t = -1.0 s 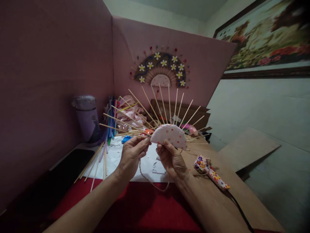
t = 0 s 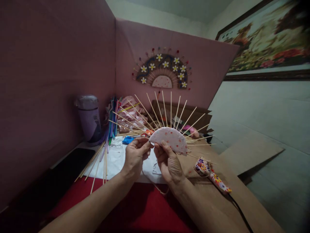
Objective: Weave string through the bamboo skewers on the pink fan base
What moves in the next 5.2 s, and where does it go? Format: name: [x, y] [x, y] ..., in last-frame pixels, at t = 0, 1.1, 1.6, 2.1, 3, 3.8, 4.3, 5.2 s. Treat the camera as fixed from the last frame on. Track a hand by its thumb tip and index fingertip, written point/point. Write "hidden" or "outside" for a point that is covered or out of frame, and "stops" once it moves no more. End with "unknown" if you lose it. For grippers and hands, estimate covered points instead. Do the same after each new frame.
pink fan base with bamboo skewers: [169, 138] [173, 135] [182, 129] [176, 127] [177, 102] [190, 113] [184, 121] [160, 138]
jute twine string: [156, 186] [161, 183] [161, 171] [160, 172] hidden [182, 167] [177, 166] [204, 175]
left hand: [153, 142]/[148, 140] [166, 138]/[163, 140] [169, 137]/[168, 137] [164, 125]/[161, 135] [164, 108]/[157, 119] [173, 131]/[177, 130] [173, 163]/[172, 161] [154, 140]/[156, 138]
right hand: [162, 142]/[164, 142] [170, 136]/[165, 137] [176, 135]/[176, 139] [170, 131]/[165, 138] [184, 114]/[182, 114] [195, 116]/[192, 121] [187, 123]/[187, 125] [176, 138]/[170, 143]

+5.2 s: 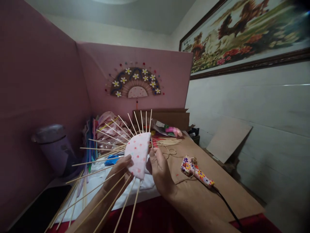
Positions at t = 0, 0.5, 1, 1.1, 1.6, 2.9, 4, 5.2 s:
pink fan base with bamboo skewers: [138, 154] [136, 156] [133, 164] [134, 165] [137, 160] [135, 152] [136, 153] [127, 152]
jute twine string: [181, 181] [183, 178] [187, 175] [186, 175] [184, 176] [179, 181] [177, 185] [175, 188]
left hand: [132, 157]/[134, 155] [127, 160]/[132, 152] [123, 163]/[131, 151] [122, 163]/[131, 151] [128, 160]/[135, 149] [127, 154]/[132, 146] [129, 152]/[142, 147] [126, 155]/[133, 146]
right hand: [151, 150]/[148, 156] [151, 160]/[147, 151] [148, 170]/[148, 161] [148, 172]/[147, 161] [147, 177]/[143, 168] [141, 173]/[139, 175] [145, 183]/[140, 182] [139, 177]/[136, 179]

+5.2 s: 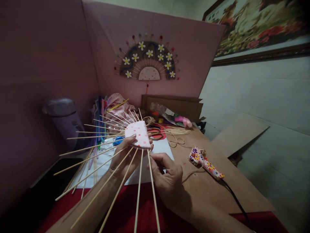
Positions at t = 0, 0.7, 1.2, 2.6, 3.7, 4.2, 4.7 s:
pink fan base with bamboo skewers: [138, 134] [130, 130] [127, 130] [131, 132] stops
jute twine string: [189, 175] [188, 177] [148, 186] [153, 206] [167, 194] [160, 172] [152, 165]
left hand: [137, 137]/[144, 129] [134, 134]/[136, 130] [133, 133]/[133, 129] [138, 137]/[138, 133] [136, 135]/[139, 129] [138, 136]/[138, 135] [138, 136]/[140, 139]
right hand: [150, 160]/[147, 162] [146, 155]/[143, 156] [147, 210]/[144, 214] outside [187, 222]/outside [177, 164]/[167, 153] [155, 169]/[156, 175]

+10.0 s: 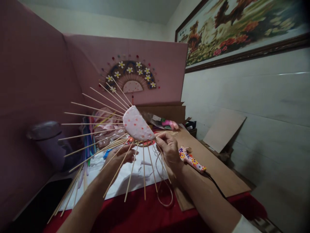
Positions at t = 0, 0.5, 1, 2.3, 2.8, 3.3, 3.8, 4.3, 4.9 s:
pink fan base with bamboo skewers: [137, 125] [151, 112] [129, 124] [121, 140] [130, 128] [128, 127] [133, 128] [114, 127] [100, 122]
jute twine string: [164, 188] [160, 178] [159, 189] [149, 184] [149, 146] [150, 142] [151, 143] [137, 149] [151, 155]
bunch of loose bamboo skewers: [72, 193] [72, 193] [72, 193] [72, 193] [72, 193] [72, 193] [72, 193] [72, 193] outside
left hand: [132, 151]/[135, 145] [115, 147]/[110, 137] [151, 140]/[147, 137] [138, 140]/[140, 146] [145, 131]/[147, 138] [143, 128]/[145, 132] [145, 128]/[148, 133] [130, 129]/[133, 135] [120, 125]/[122, 132]
right hand: [157, 137]/[158, 139] [168, 136]/[167, 137] [153, 156]/[147, 154] [144, 156]/[142, 157] [151, 148]/[149, 148] [154, 146]/[151, 142] [153, 148]/[152, 144] [142, 162]/[136, 157] [64, 232]/[71, 219]

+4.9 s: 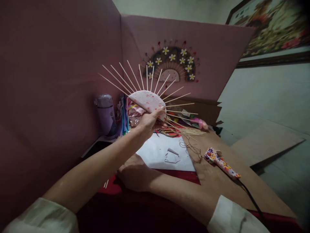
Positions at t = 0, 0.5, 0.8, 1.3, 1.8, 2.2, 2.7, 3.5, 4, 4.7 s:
pink fan base with bamboo skewers: [148, 102] [146, 107] [153, 108] [158, 112] [153, 115] [151, 116] [152, 115] [154, 116] [151, 116] [156, 119]
jute twine string: [186, 141] [186, 141] [187, 139] [180, 134] [176, 134] [181, 132] [184, 133] [184, 133] [184, 134] [187, 137]
bunch of loose bamboo skewers: [108, 180] [116, 148] [115, 150] stops
left hand: [165, 108]/[165, 115] [162, 111]/[162, 116] [167, 112]/[168, 116] [172, 116]/[173, 121] [167, 120]/[168, 125] [163, 117]/[162, 122] [163, 117]/[163, 121] [165, 119]/[164, 124] [164, 118]/[162, 122] [167, 121]/[165, 126]
right hand: [115, 175]/[117, 168] [129, 171]/[128, 171] [192, 149]/[191, 155] [184, 140]/[182, 139] [183, 140]/[182, 143] [194, 139]/[195, 139] [199, 133]/[196, 135] [199, 130]/[200, 134] [201, 135]/[202, 140] [206, 132]/[205, 136]

